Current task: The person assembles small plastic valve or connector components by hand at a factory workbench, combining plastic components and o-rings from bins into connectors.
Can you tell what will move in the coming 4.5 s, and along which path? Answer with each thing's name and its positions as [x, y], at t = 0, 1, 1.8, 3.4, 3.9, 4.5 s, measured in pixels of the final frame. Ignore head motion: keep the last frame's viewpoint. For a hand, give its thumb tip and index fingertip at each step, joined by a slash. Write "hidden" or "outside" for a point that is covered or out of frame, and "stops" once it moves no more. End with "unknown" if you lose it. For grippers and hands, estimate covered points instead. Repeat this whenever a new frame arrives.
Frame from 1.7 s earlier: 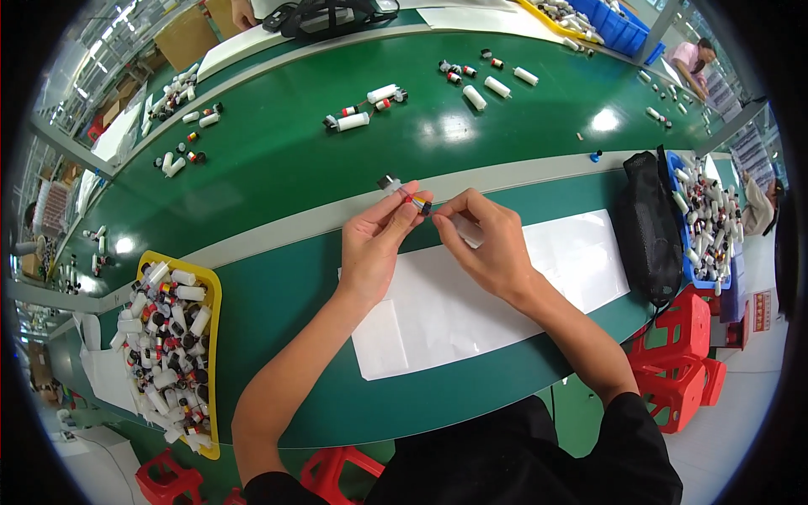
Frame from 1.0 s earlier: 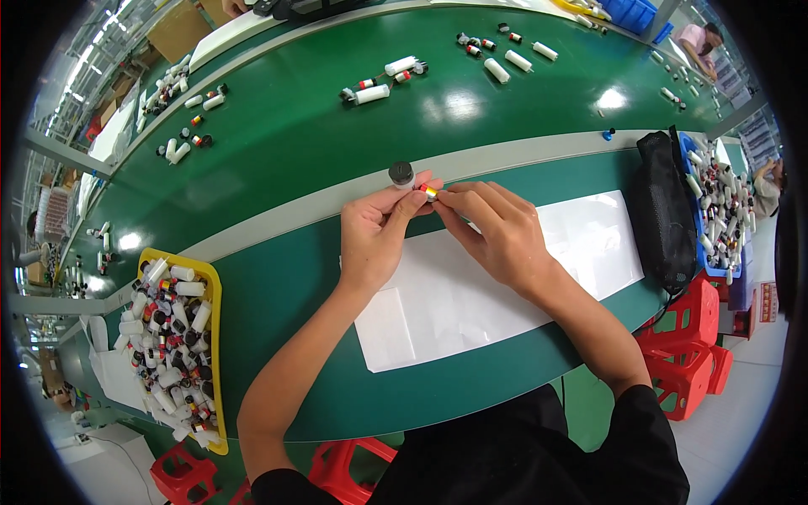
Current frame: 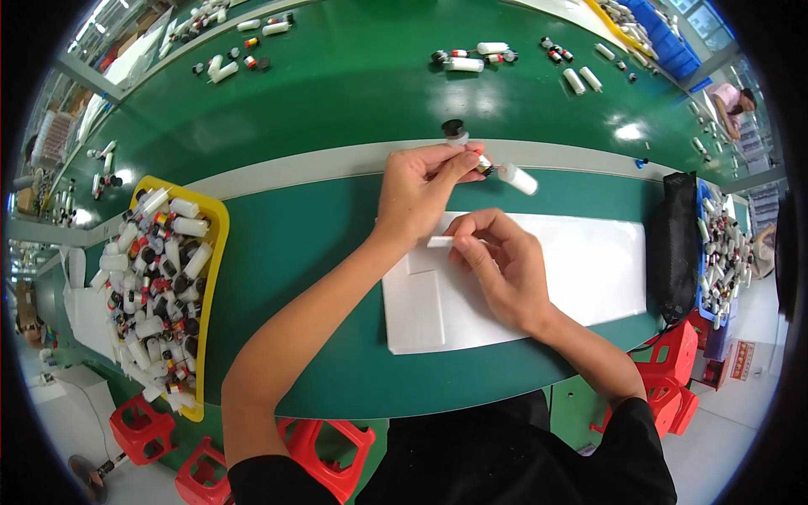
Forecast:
wired component with white cylinder and black cap: [484, 164] [490, 172] [673, 110] stops
wired component with white cylinder and black cap: [576, 64] [576, 64] [576, 64] [506, 169] [450, 139] [459, 147]
small white sticker: [441, 241] [493, 181] hidden hidden hidden hidden
left hand: [474, 153]/[481, 146] [484, 192]/[481, 164] [504, 229]/[516, 214] [483, 158]/[492, 153] [436, 130]/[443, 123] [449, 139]/[455, 131]
right hand: [454, 250]/[459, 244] [513, 170]/[513, 159] [618, 85]/[625, 82] [512, 191]/[516, 177] [430, 283]/[422, 267] [430, 272]/[434, 265]

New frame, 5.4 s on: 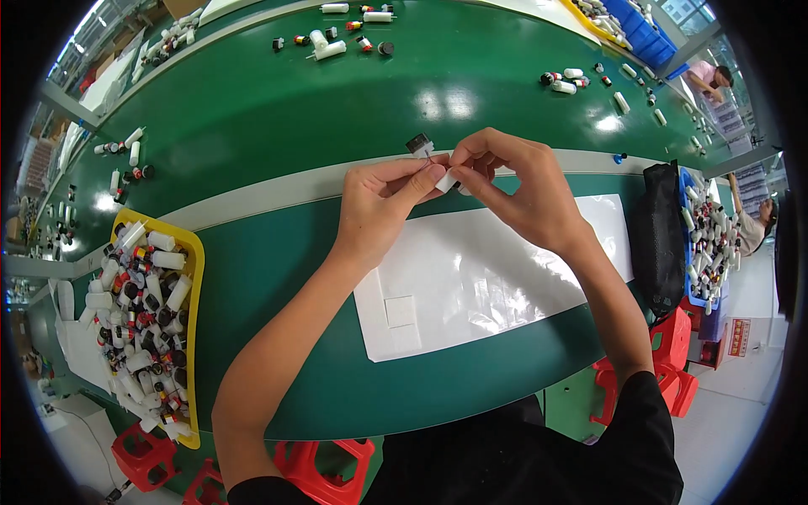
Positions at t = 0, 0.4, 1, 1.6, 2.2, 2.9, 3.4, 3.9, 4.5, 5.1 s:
wired component with white cylinder and black cap: [444, 169] [447, 172] [583, 135] [663, 100] [663, 100] [663, 100] hidden hidden hidden hidden
wired component with white cylinder and black cap: [614, 91] [614, 91] [614, 91] [623, 92] [451, 170] [441, 185] [429, 188] [422, 184] [423, 185] [431, 194]
small white sticker: [400, 311] [400, 311] [400, 311] [400, 311] [400, 311] [400, 311] [400, 311] [345, 320] [417, 241] [434, 207]
left hand: [436, 166]/[446, 160] [442, 180]/[448, 161] [477, 253]/[490, 217] [482, 280]/[488, 240] [419, 160]/[436, 151] [432, 181]/[444, 161] [417, 171]/[434, 164] [416, 170]/[433, 160] [412, 166]/[430, 158] [434, 195]/[442, 175]
right hand: [463, 174]/[464, 163] [464, 178]/[463, 167] [575, 152]/[569, 143] [617, 92]/[624, 90] [479, 203]/[480, 178] [454, 205]/[463, 203] [450, 231]/[461, 206] [373, 312]/[377, 300] [449, 244]/[448, 227] [454, 201]/[449, 191]

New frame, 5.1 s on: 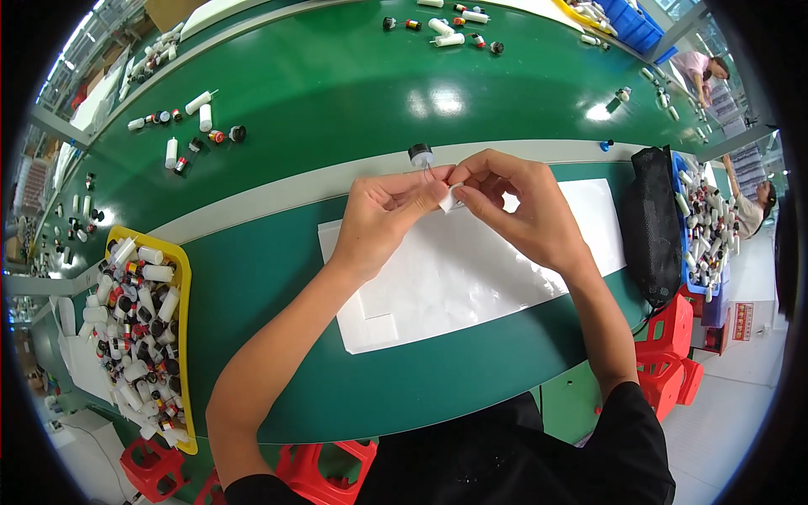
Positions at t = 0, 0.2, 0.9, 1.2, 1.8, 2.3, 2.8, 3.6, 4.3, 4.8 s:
wired component with white cylinder and black cap: [444, 188] [446, 190] [453, 190] [508, 155] [680, 113] stops
wired component with white cylinder and black cap: [621, 96] [621, 96] [621, 96] [621, 96] [622, 97] [557, 95] [498, 156] [489, 158] [493, 171] [491, 168]
small white sticker: [451, 199] [455, 195] [433, 192] hidden hidden hidden hidden hidden hidden hidden
small white sticker: [376, 303] [376, 303] [453, 258] [482, 240] [569, 190] [635, 148] [531, 126] [508, 233] [504, 180] [494, 171]
left hand: [446, 189]/[452, 170] [451, 204]/[451, 168] [421, 190]/[420, 179] [476, 151]/[478, 137] [627, 109]/[625, 96] [599, 120]/[597, 86] [482, 134]/[498, 155] [493, 155]/[498, 135] [490, 160]/[495, 154] [490, 171]/[490, 159]
right hand: [465, 194]/[460, 185] [465, 184]/[470, 185] [484, 222]/[494, 210] [521, 251]/[522, 245] [475, 250]/[476, 245] [649, 149]/[625, 144] [566, 104]/[536, 122] [523, 224]/[524, 224] [522, 176]/[521, 179] [503, 174]/[507, 180]

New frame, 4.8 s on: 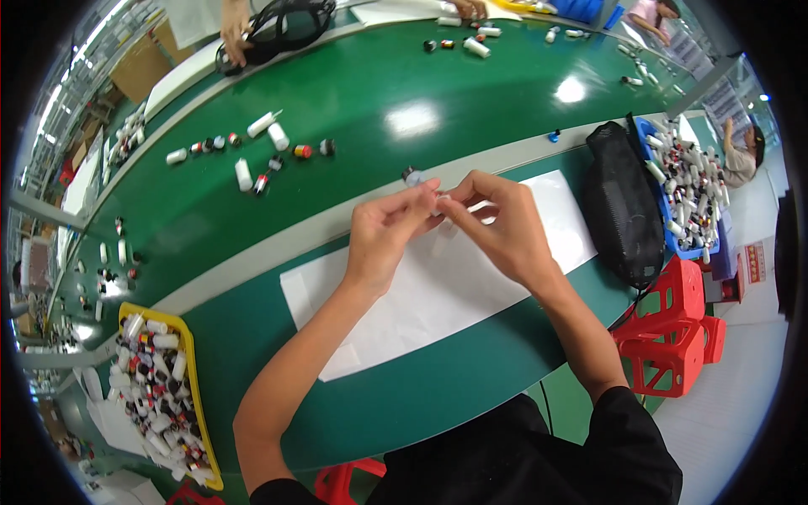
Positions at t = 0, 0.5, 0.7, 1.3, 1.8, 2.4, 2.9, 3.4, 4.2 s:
wired component with white cylinder and black cap: [436, 197] [461, 215] [576, 85] [602, 60] stops
wired component with white cylinder and black cap: [452, 45] [452, 45] [452, 45] [465, 42] [373, 145] [385, 180] [383, 194] [323, 209] [321, 220]
small white sticker: [441, 198] [460, 219] hidden hidden hidden hidden hidden hidden hidden
small white sticker: [336, 356] [336, 356] [336, 356] [336, 356] [336, 356] [336, 356] [336, 356] [320, 346] [290, 326]
left hand: [434, 200]/[438, 186] [440, 244]/[454, 211] [472, 312]/[498, 253] [481, 310]/[497, 260] [356, 149]/[378, 142] [372, 183]/[377, 162] [372, 196]/[378, 174] [299, 209]/[312, 190] [293, 221]/[308, 206]
right hand: [445, 202]/[453, 204] [458, 226]/[449, 241] [569, 98]/[578, 107] [478, 53]/[494, 48] [417, 177]/[443, 166] [405, 199]/[411, 185] [395, 207]/[403, 199] [330, 343]/[321, 331] [301, 340]/[294, 328]

